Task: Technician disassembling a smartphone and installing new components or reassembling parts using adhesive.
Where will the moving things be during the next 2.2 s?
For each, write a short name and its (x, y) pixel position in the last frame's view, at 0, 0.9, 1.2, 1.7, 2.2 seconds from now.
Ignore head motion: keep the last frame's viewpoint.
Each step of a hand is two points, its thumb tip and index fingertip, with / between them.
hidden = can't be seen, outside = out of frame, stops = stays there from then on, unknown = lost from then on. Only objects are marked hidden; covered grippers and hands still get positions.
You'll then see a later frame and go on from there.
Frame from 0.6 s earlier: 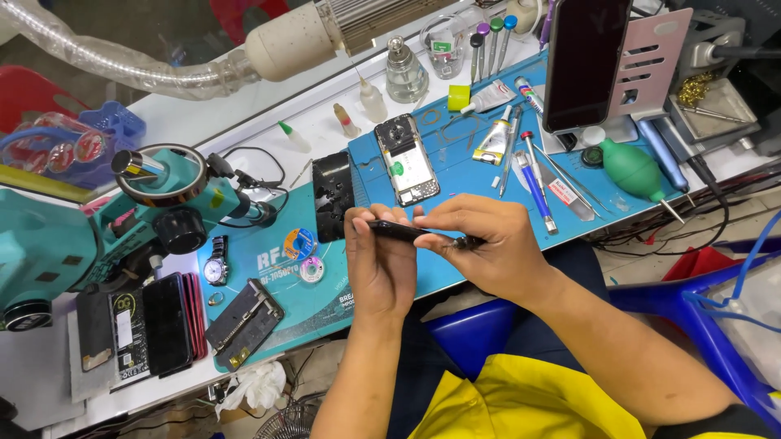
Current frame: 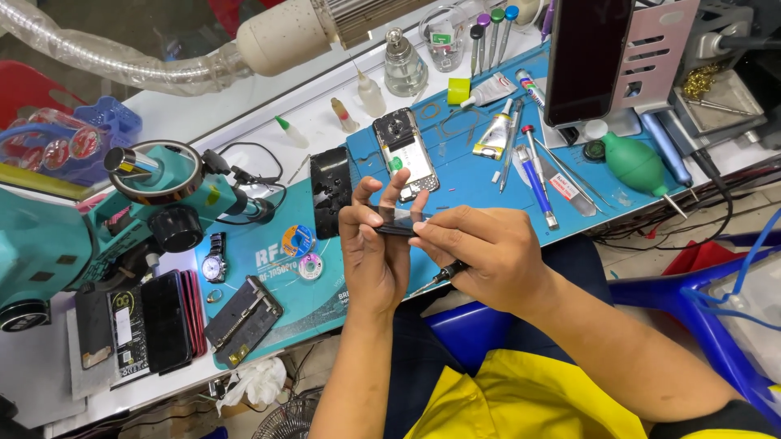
black smartphone: (397, 227) (442, 218) (442, 221) (437, 232) (429, 217)
dark precision screwdriver: (447, 272) (514, 187) (512, 188) (496, 207) (510, 221)
left hand: (366, 225)/(380, 226) (394, 200)/(391, 185) (392, 202)/(395, 193) (387, 200)/(391, 189) (395, 223)/(400, 225)
right hand: (419, 231)/(412, 233) (458, 186)/(456, 174) (459, 187)/(456, 175) (441, 213)/(441, 193) (459, 215)/(452, 208)

